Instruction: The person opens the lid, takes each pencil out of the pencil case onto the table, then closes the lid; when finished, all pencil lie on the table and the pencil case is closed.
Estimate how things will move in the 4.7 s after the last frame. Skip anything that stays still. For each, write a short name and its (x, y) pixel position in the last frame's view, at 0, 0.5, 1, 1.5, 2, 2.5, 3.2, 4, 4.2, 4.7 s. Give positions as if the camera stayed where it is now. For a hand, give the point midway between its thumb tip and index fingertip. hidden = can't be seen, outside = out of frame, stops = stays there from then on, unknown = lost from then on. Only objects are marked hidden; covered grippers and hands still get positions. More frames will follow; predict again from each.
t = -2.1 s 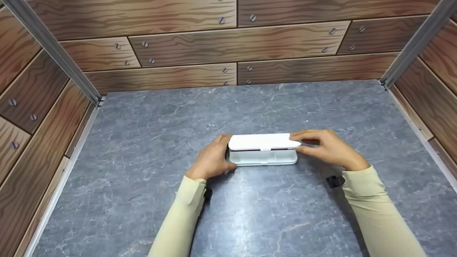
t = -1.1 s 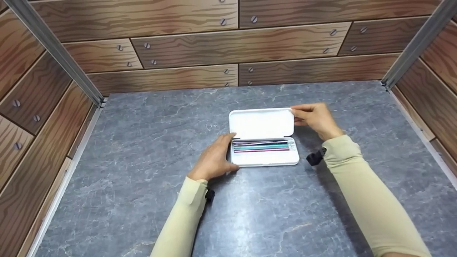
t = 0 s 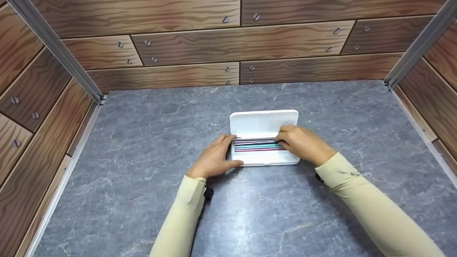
dark gray pencil: (261, 142) (262, 141) (273, 129) (304, 123) (305, 144) (304, 145) (305, 163) stops
right hand: (281, 146) (283, 147) (294, 143) (311, 139) (309, 150) (309, 153) (290, 146) (281, 150) stops

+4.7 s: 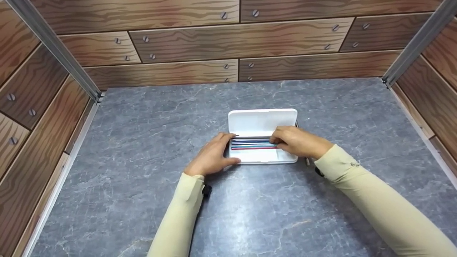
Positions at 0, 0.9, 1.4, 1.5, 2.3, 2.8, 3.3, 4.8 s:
teal pencil: (261, 143) (267, 133) (300, 119) (305, 119) (306, 138) stops
right hand: (279, 148) (290, 142) (312, 135) (316, 135) (314, 149) (313, 145) (287, 141) (282, 148)

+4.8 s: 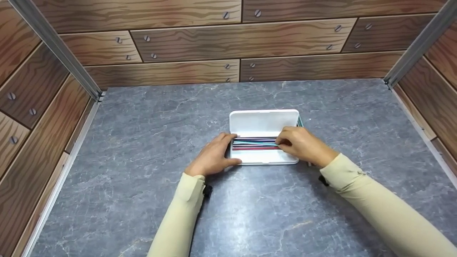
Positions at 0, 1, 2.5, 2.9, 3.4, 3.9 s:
teal pencil: (261, 143) (296, 129) (314, 140) (317, 145) stops
right hand: (283, 148) (306, 139) (318, 147) (317, 140) (286, 143) (282, 147)

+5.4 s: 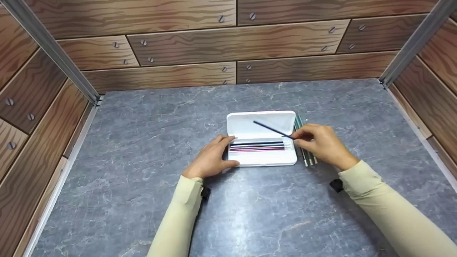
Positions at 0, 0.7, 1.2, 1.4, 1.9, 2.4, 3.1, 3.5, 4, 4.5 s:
navy blue pencil: (278, 132) (313, 132) (312, 138) (311, 138) (309, 139) (300, 125) stops
right hand: (299, 143) (321, 145) (318, 148) (318, 148) (318, 148) (305, 140) (279, 147) (281, 149) (280, 149) (284, 146)

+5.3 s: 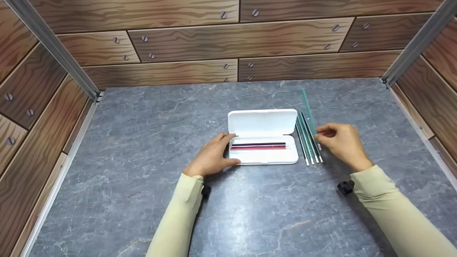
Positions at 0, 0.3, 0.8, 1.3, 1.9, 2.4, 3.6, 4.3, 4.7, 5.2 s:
teal pencil: (311, 120) (316, 130) (316, 136) (317, 136) (311, 126) stops
pink pencil: (259, 146) (259, 146) (259, 146) (259, 146) (259, 146) (259, 145) (260, 142) (288, 121) (316, 122) (320, 134)
right hand: (320, 138) (323, 144) (322, 148) (323, 148) (290, 142) (280, 148) (281, 148) (303, 140) (323, 139) (326, 145)

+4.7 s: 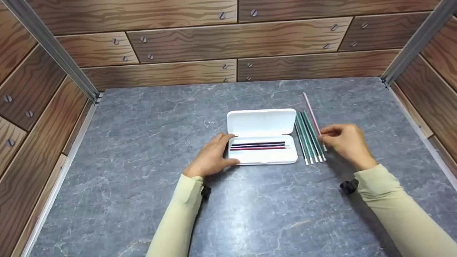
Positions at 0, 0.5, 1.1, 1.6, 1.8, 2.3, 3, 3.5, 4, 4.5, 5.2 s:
pink pencil: (315, 122) (319, 134) (318, 134) (312, 123) stops
dark gray pencil: (258, 143) (258, 143) (258, 143) (258, 143) (258, 143) (259, 144) (259, 144) (264, 134) (295, 119) (323, 125) (322, 133)
right hand: (323, 139) (325, 145) (325, 142) (291, 141) (284, 147) (282, 149) (283, 148) (290, 143) (313, 136) (331, 141) (329, 147)

